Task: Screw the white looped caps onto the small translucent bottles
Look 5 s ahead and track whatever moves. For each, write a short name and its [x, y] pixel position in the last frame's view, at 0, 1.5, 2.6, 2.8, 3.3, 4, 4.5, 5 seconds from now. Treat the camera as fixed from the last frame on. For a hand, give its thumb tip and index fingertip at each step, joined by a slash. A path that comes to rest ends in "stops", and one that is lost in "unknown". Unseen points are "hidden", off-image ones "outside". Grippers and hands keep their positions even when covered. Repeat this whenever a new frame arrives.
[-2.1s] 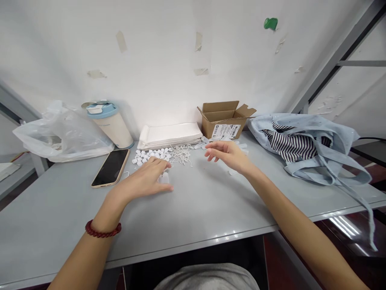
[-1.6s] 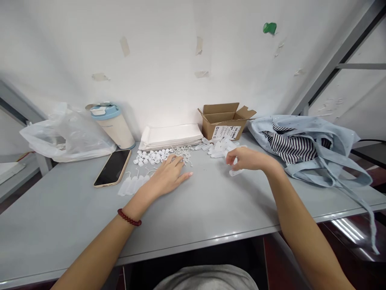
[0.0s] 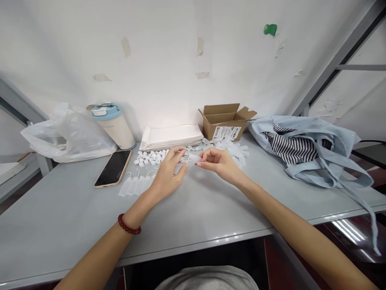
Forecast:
small translucent bottle: [195, 159] [195, 158] [194, 162] [193, 163] [192, 164] [193, 166] [188, 175] [173, 180]
white looped cap: [186, 153] [194, 149] [191, 154] [191, 155] [189, 156] [191, 158] [185, 167] hidden
left hand: [188, 163]/[190, 150] [190, 169]/[197, 155] [168, 188]/[171, 178] [164, 188]/[170, 179] [180, 182]/[178, 162] [193, 175]/[194, 165] [191, 180]/[189, 170] [177, 187]/[176, 177]
right hand: [198, 165]/[206, 163] [196, 160]/[193, 155] [194, 161]/[194, 160] [194, 162]/[194, 160] [192, 164]/[192, 163] [190, 165]/[191, 162] [186, 173]/[188, 170] [193, 166]/[192, 164]

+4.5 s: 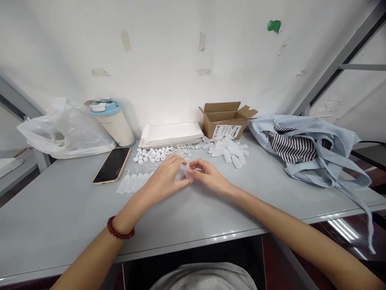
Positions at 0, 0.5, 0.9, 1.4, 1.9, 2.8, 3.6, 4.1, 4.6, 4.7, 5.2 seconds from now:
small translucent bottle: [188, 172] [173, 178] [172, 180] [173, 179] [172, 179] [172, 181] [172, 181] [172, 181] hidden hidden hidden
small translucent bottle: hidden hidden hidden hidden hidden hidden [214, 153] [204, 156] [193, 161] [193, 161] [196, 158]
white looped cap: [185, 164] hidden hidden hidden hidden hidden [171, 169] [171, 169] hidden hidden hidden
white looped cap: hidden hidden hidden hidden hidden hidden [169, 152] [179, 151] [188, 158] [189, 158] [192, 150]
left hand: [190, 177]/[189, 168] [176, 185]/[175, 175] [172, 188]/[174, 176] [172, 186]/[176, 176] [169, 186]/[176, 175] [184, 165]/[180, 171] [173, 153]/[174, 151] [180, 153]/[180, 153] [189, 161]/[192, 161] [188, 161]/[193, 160] [188, 166]/[197, 157]
right hand: [186, 170]/[188, 168] [193, 164]/[192, 162] [192, 164]/[192, 162] [192, 164]/[192, 162] [192, 164]/[192, 163] [215, 152]/[210, 149] [223, 155]/[212, 154] [205, 159]/[201, 156] [193, 167]/[192, 163] [193, 167]/[192, 161] [196, 162]/[194, 155]

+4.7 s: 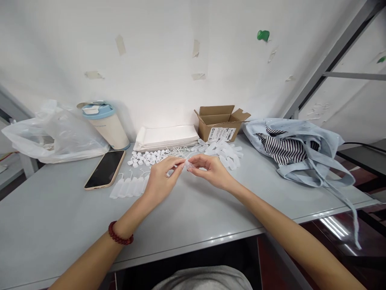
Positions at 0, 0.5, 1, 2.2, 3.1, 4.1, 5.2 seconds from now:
small translucent bottle: [189, 164] [191, 160] [193, 162] [175, 180] [173, 182] [173, 177] [173, 177]
white looped cap: [184, 161] [187, 153] [190, 150] hidden hidden hidden hidden
left hand: [183, 164]/[188, 163] [183, 169]/[192, 160] [187, 168]/[188, 158] [178, 186]/[180, 176] [174, 187]/[175, 183] [183, 178]/[176, 168] [186, 170]/[189, 168]
right hand: [189, 170]/[187, 164] [191, 165]/[190, 158] [196, 161]/[191, 155] [187, 170]/[186, 172] [181, 189]/[175, 178] [192, 171]/[187, 166] unknown

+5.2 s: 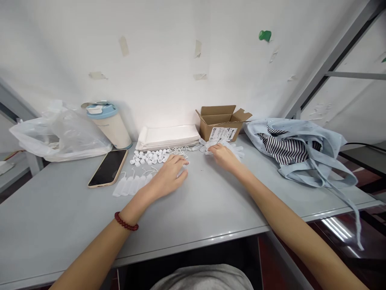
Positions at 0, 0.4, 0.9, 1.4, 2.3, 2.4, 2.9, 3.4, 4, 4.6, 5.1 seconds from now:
small translucent bottle: hidden [205, 154] [188, 164] [191, 164] [191, 169] [190, 171] [182, 178] stops
left hand: [188, 169]/[191, 167] [186, 165]/[185, 166] [183, 164]/[186, 165] [186, 165]/[193, 166] [193, 176]/[195, 164] [191, 176]/[193, 166] [184, 184]/[185, 177] [182, 185]/[184, 178] [182, 186]/[185, 175] [172, 160]/[177, 160] [184, 161]/[183, 164]

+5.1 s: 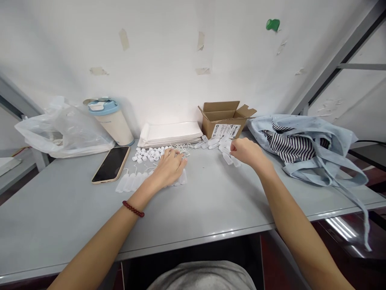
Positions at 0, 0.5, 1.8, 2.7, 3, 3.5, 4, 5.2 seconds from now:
small translucent bottle: hidden [226, 156] [194, 158] [197, 155] [198, 156] [191, 164] [193, 162] [195, 160]
white looped cap: hidden [183, 155] [188, 152] [195, 149] [196, 148] [193, 152] [191, 155] [193, 151]
left hand: [186, 159]/[185, 161] [186, 157]/[185, 163] [187, 162]/[193, 153] [192, 169]/[199, 156] [191, 169]/[200, 161] [187, 165]/[195, 158] [188, 165]/[195, 163] [194, 169]/[196, 156]
right hand: [236, 153]/[233, 154] [228, 159]/[230, 160] [197, 162]/[197, 160] [197, 162]/[195, 152] [198, 161]/[197, 153] [193, 169]/[194, 162] [193, 166]/[196, 159] [192, 162]/[196, 156]

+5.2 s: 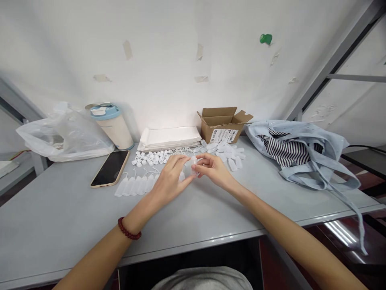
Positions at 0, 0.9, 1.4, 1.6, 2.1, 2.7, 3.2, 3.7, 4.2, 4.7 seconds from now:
small translucent bottle: [194, 164] [189, 176] [187, 178] stops
white looped cap: [192, 155] hidden hidden hidden hidden hidden [186, 169] stops
left hand: [193, 173]/[195, 160] [193, 183]/[193, 171] [190, 184]/[188, 172] [190, 184]/[189, 172] [188, 185]/[190, 172] [190, 185]/[190, 171] [182, 163]/[186, 163] [180, 162]/[183, 161] [171, 155]/[176, 147] [174, 150]/[172, 150]
right hand: [191, 166]/[195, 160] [191, 174]/[191, 175] [192, 176]/[189, 178] [192, 177]/[190, 180] [191, 179]/[189, 177] [193, 176]/[191, 174] [213, 155]/[209, 153] [220, 156]/[215, 152] [222, 157]/[216, 153] [217, 158]/[212, 153]

